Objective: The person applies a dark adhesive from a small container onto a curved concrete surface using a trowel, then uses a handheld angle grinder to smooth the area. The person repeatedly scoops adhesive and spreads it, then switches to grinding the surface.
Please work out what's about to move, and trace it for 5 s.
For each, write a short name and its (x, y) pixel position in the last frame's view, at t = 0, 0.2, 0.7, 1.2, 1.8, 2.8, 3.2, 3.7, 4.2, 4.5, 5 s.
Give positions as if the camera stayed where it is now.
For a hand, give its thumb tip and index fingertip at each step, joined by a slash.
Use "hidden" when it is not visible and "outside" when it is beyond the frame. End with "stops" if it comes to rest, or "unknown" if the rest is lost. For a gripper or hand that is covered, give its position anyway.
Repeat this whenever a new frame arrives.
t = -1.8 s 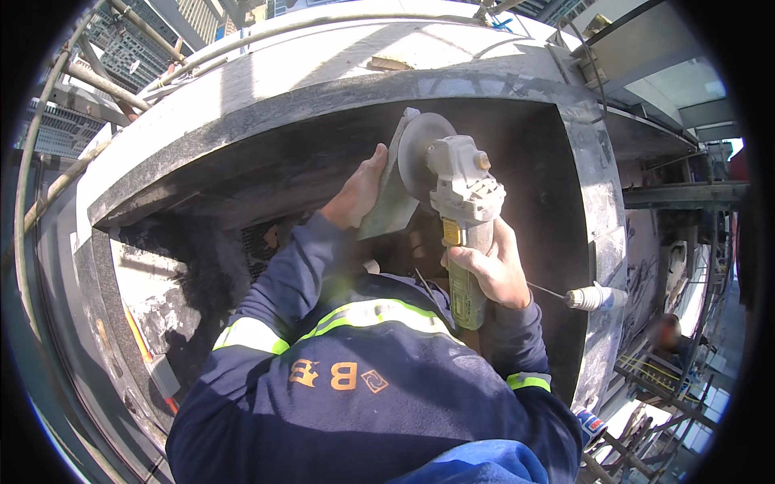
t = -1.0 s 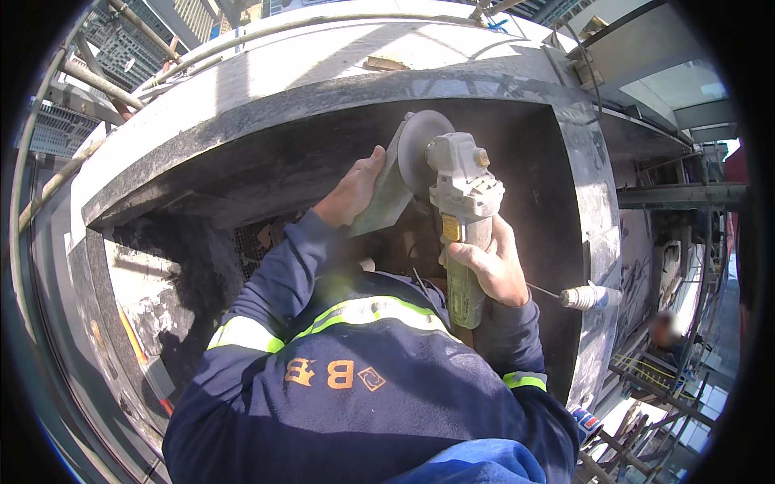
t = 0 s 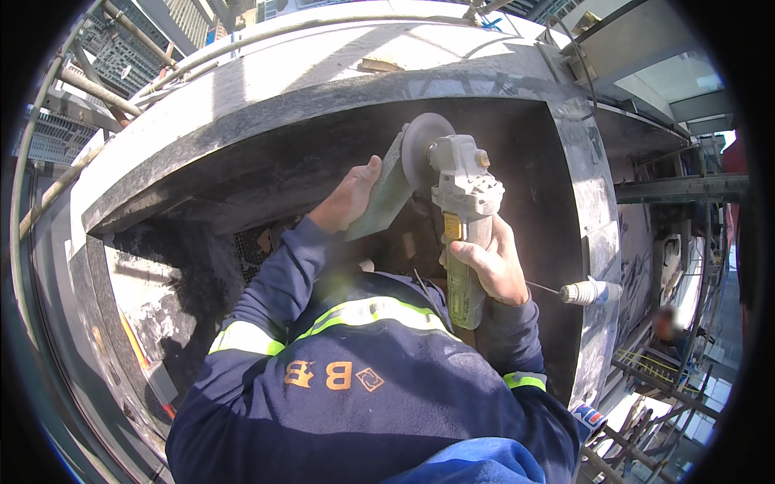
right hand: (456, 245)/(454, 211) (458, 243)/(457, 209) (457, 244)/(456, 211) (456, 245)/(457, 207) (454, 249)/(455, 214) (455, 254)/(456, 218) (448, 259)/(450, 219) (445, 253)/(448, 217) (449, 255)/(450, 220) stops

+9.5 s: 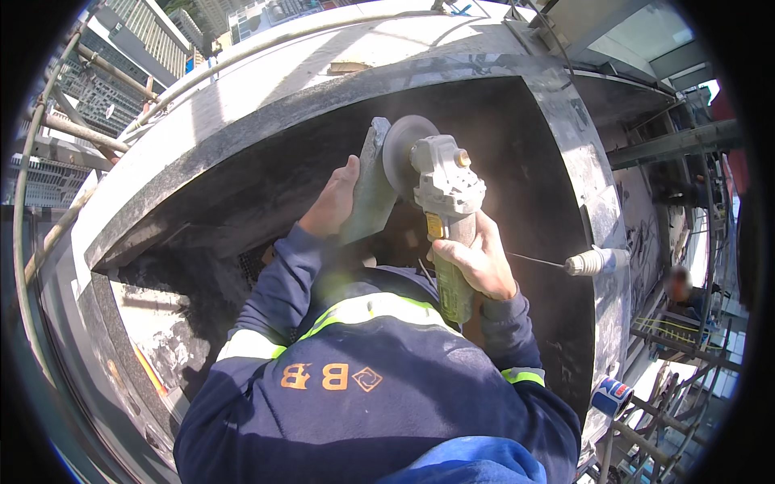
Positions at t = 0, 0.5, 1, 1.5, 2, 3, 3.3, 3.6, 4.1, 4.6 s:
angle grinder: (447, 212) (448, 205) (455, 199) (448, 200) (447, 201) (456, 200) (459, 201) (458, 200) (466, 197) (509, 201)
gray granite tile piece: (371, 186) (373, 183) (377, 185) (373, 186) (375, 194) (377, 188) (380, 188) (379, 187) (380, 187) (379, 167)
left hand: (351, 152)/(390, 174) (355, 151)/(392, 165) (358, 155)/(394, 172) (360, 153)/(394, 175) (360, 159)/(395, 177) (359, 159)/(393, 180) (361, 157)/(394, 177) (362, 159)/(393, 179) (362, 161)/(393, 180) (386, 207)/(380, 138)
right hand: (437, 246)/(437, 205) (438, 238)/(439, 198) (444, 235)/(442, 198) (441, 235)/(440, 199) (439, 235)/(439, 199) (447, 237)/(445, 198) (448, 236)/(447, 198) (448, 236)/(446, 197) (458, 229)/(455, 200) (501, 228)/(496, 210)

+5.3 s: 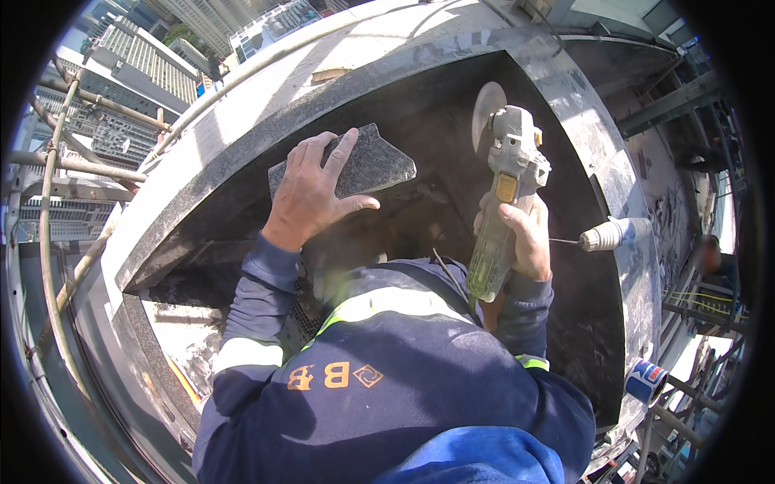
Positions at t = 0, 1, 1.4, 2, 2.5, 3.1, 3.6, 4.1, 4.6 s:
angle grinder: (510, 185) (548, 184) (547, 194) (581, 159) (575, 117) (568, 103) (574, 95) (568, 96) (566, 94)
gray granite tile piece: (349, 166) (282, 103) (278, 100) (292, 94) (285, 101) stops
left hand: (375, 207)/(354, 130) (345, 105)/(316, 70) (342, 101)/(313, 72) (317, 106)/(290, 82) (542, 179)/(518, 143) (540, 133)/(515, 113) (543, 128)/(516, 109) (542, 147)/(520, 120) (502, 154)/(490, 114)
right hand: (504, 208)/(495, 193) (571, 166)/(541, 155) (567, 187)/(544, 161) (611, 171)/(590, 142) (598, 131)/(583, 104) (576, 116)/(536, 88) (554, 124)/(533, 107) (553, 141)/(535, 141) (560, 160)/(567, 146)

